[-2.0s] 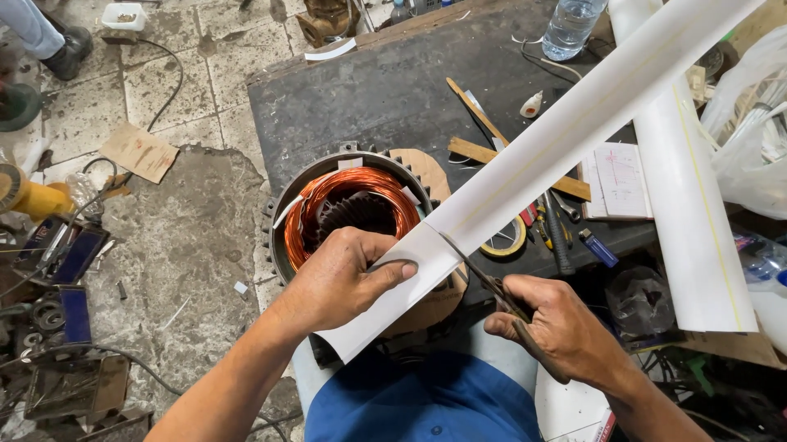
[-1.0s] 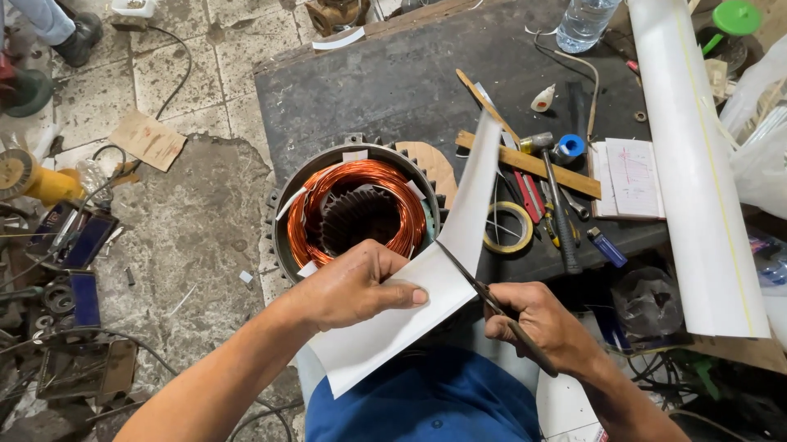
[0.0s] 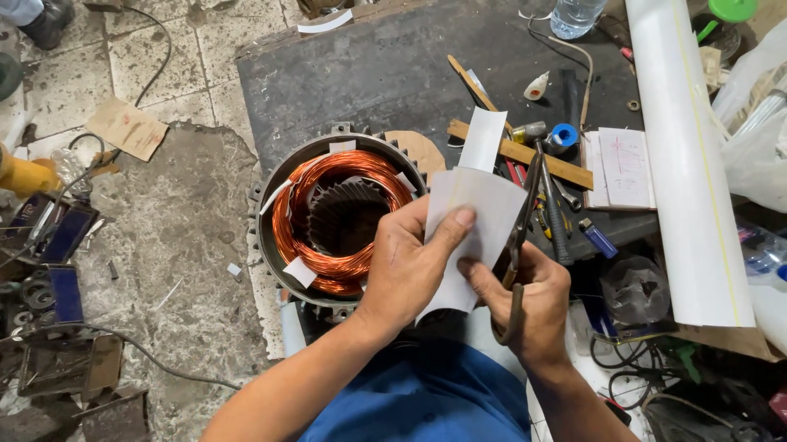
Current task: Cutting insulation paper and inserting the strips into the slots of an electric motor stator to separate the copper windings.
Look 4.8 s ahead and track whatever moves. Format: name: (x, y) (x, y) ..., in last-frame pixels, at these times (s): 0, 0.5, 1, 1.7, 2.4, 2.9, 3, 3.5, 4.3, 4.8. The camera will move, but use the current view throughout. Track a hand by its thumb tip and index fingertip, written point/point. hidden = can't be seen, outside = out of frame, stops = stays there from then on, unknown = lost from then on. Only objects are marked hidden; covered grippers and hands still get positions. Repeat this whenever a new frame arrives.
metal scissors: (519, 246) (674, 226) (592, 261) (513, 299) (415, 290) (413, 282) (415, 282) (425, 280) (447, 280) (459, 278)
white insulation paper piece with yellow line: (473, 233) (616, 217) (533, 246) (327, 252) (282, 256) (285, 252) (291, 250) (301, 250) (322, 237) (325, 227)
small rectangular white paper piece: (443, 227) (519, 198) (497, 215) stops
left hand: (466, 211)/(460, 235) (497, 207)/(479, 148) (533, 247)/(518, 278) (375, 244)/(375, 222) (320, 238)/(304, 212) (329, 227)/(315, 206) (335, 225)/(320, 205) (351, 229)/(344, 214) (385, 234)/(385, 234) (392, 241)/(391, 234)
right hand: (467, 264)/(482, 263) (607, 234)/(625, 245) (544, 281)/(561, 273) (485, 336)/(486, 319) (378, 321)/(438, 320) (380, 317)/(437, 314) (383, 318)/(438, 313) (392, 321)/(440, 308) (417, 324)/(453, 307) (430, 322)/(480, 311)

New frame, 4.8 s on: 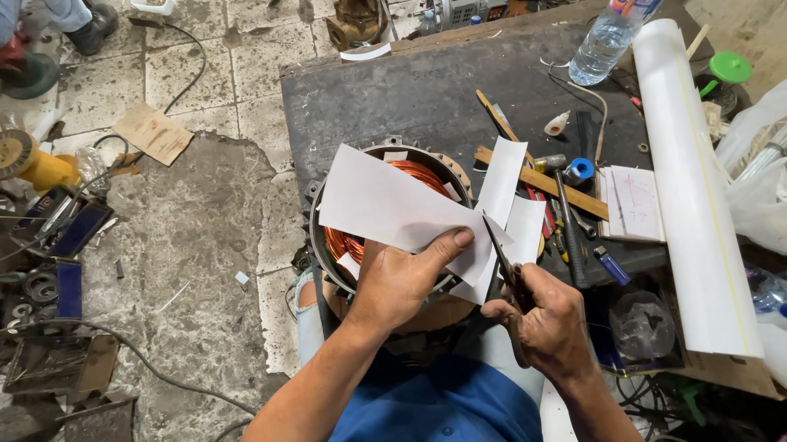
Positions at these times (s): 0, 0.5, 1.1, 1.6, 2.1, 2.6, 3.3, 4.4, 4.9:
metal scissors: (510, 275) (514, 279) (509, 290) (517, 302) (539, 286) (529, 283) (530, 287) (537, 294) (543, 299)
white insulation paper piece with yellow line: (403, 215) (420, 215) (418, 211) (440, 224) (480, 247) (486, 252) (486, 262) (465, 298) (459, 311)
left hand: (465, 230)/(460, 226) (476, 247)/(469, 265) (460, 228)/(458, 240) (475, 247)/(473, 253) (497, 241)/(494, 256) (502, 246)/(495, 266) (502, 260)/(479, 289) (496, 298)/(472, 309) (494, 316)/(475, 313)
right hand: (486, 311)/(525, 308) (492, 317)/(530, 311) (484, 324)/(524, 320) (493, 330)/(523, 326) (507, 307)/(516, 318) (499, 317)/(540, 324) (507, 322)/(533, 328) (518, 316)/(541, 328) (529, 327)/(538, 330)

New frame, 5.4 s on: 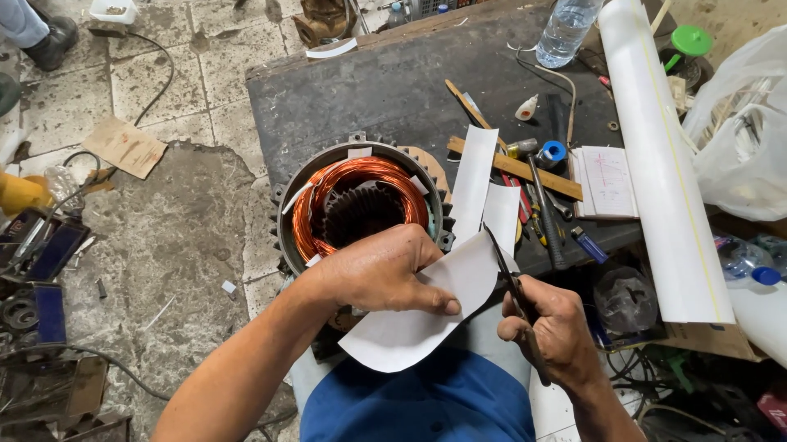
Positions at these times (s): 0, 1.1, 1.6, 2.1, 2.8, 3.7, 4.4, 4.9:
metal scissors: (514, 291) (534, 229) (636, 199) (498, 255) (478, 271) stops
white insulation paper piece with yellow line: (424, 309) (424, 207) (504, 252) (391, 129) (385, 139) (376, 152) (394, 177) (405, 190)
left hand: (459, 316)/(426, 309) (478, 219)/(470, 243) (451, 269)/(453, 261) (428, 211)/(425, 192) (431, 221)/(430, 214) (413, 203)/(416, 200) (423, 212)/(426, 221) (435, 227)/(438, 228)
right hand: (496, 316)/(510, 322) (483, 257)/(494, 253) (568, 215)/(580, 209) (475, 281)/(488, 284) (445, 297)/(494, 295) (455, 300)/(508, 306) (457, 294)/(489, 307) (455, 291)/(487, 302)

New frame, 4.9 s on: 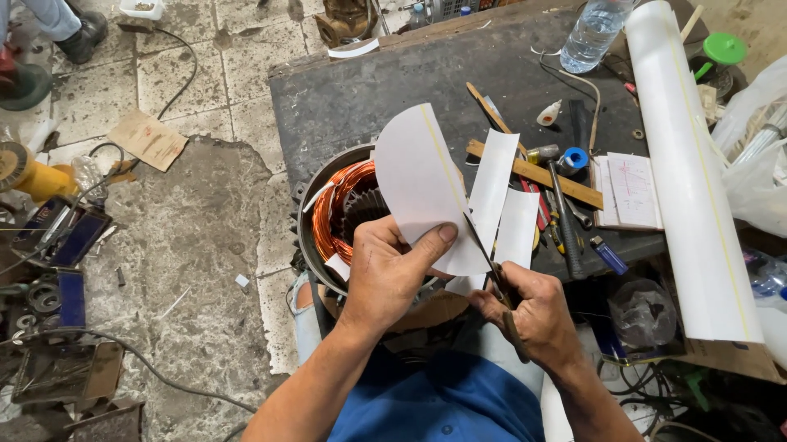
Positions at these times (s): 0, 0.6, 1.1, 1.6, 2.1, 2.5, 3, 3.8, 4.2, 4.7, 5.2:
metal scissors: (498, 277) (496, 288) (506, 307) (499, 293) (501, 288) (495, 283) (495, 287) (502, 296) (501, 295) (508, 296) (498, 264)
white insulation paper piece with yellow line: (425, 192) (431, 204) (439, 224) (443, 237) (448, 246) (452, 257) (460, 274) (467, 285) (472, 292) (476, 293) (497, 319)
left hand: (454, 230)/(456, 231) (441, 214)/(441, 226) (447, 224)/(449, 226) (448, 235)/(451, 236) (455, 245)/(457, 249) (439, 224)/(443, 222) (450, 240)/(452, 237) (463, 253)/(461, 257) (453, 240)/(448, 252) (461, 240)/(458, 253) (469, 247)/(468, 254)
right hand: (470, 295)/(502, 307) (469, 302)/(492, 313) (473, 307)/(493, 312) (473, 309)/(481, 308) (488, 317)/(508, 312) (495, 323)/(499, 323) (477, 308)/(490, 319) (477, 306)/(508, 318) (476, 307)/(493, 319) (477, 310)/(487, 317) (487, 301)/(501, 316)

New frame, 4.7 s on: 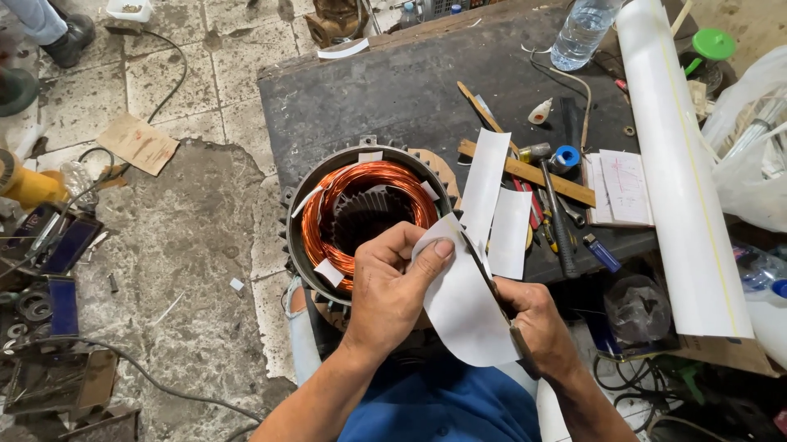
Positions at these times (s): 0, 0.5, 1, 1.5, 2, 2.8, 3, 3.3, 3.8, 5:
metal scissors: (498, 298) (487, 266) (502, 258) (521, 245) (519, 238) (504, 222) stops
white insulation paper piece with yellow line: (465, 297) (486, 323) (506, 332) (506, 313) (380, 231) (333, 306) (430, 337) (479, 294) (481, 312) (550, 193)
thin white paper sliver: hidden hidden hidden (591, 265) (563, 284) (486, 237) (486, 237) (486, 237) (486, 237) hidden
round-cornered tan board: (341, 319) (341, 319) (341, 319) (341, 319) (341, 319) (341, 319) (341, 319) (341, 319) (341, 319) (451, 149)
left hand: (448, 244)/(446, 256) (457, 251)/(456, 257) (480, 255)/(477, 265) (484, 248)/(481, 254) (340, 207)/(335, 200) (316, 278)/(347, 243) (435, 294)/(440, 255) (447, 315)/(450, 280) (458, 309)/(464, 289) (435, 248)/(419, 218)
right hand: (467, 313)/(478, 320) (478, 303)/(492, 318) (494, 297)/(512, 314) (498, 283)/(513, 303) (513, 256)/(535, 258) (512, 231)/(512, 217) (469, 314)/(471, 260) (519, 280)/(536, 266) (499, 310)/(478, 307) (530, 229)/(528, 235)

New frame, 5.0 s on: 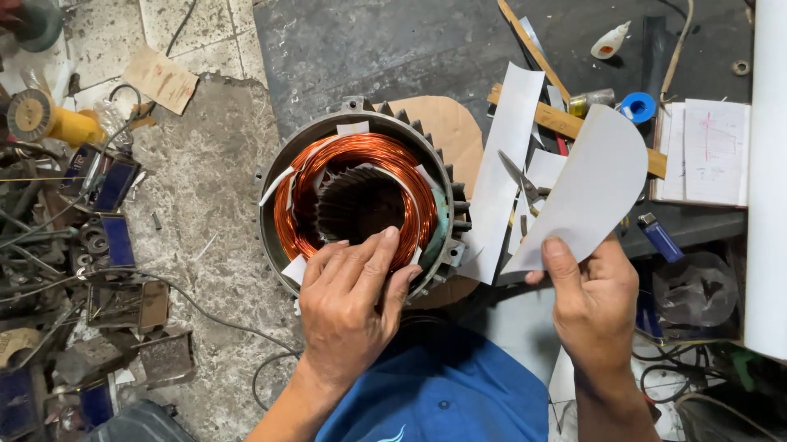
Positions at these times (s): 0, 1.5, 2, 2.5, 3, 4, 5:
white insulation paper piece with yellow line: (588, 190) (385, 184) (381, 149) (375, 195) (385, 150) (353, 129) (352, 149)
motor stator with copper windings: (359, 206) (345, 209) (341, 209) (339, 207) (337, 208) (329, 209) (370, 203)
round-cornered tan board: (440, 138) (240, 168) (223, 210) stops
left hand: (417, 265)/(396, 229) (399, 271)/(373, 234) (392, 274)/(367, 237) (390, 274)/(366, 236) (387, 272)/(363, 236) (378, 274)/(357, 238) (318, 168)/(310, 163)
right hand: (551, 239)/(549, 242) (438, 203)/(424, 186) (414, 188)/(421, 177) (431, 208)/(418, 189) (412, 200)/(419, 202) (389, 164)/(388, 151) (378, 150)/(368, 155)

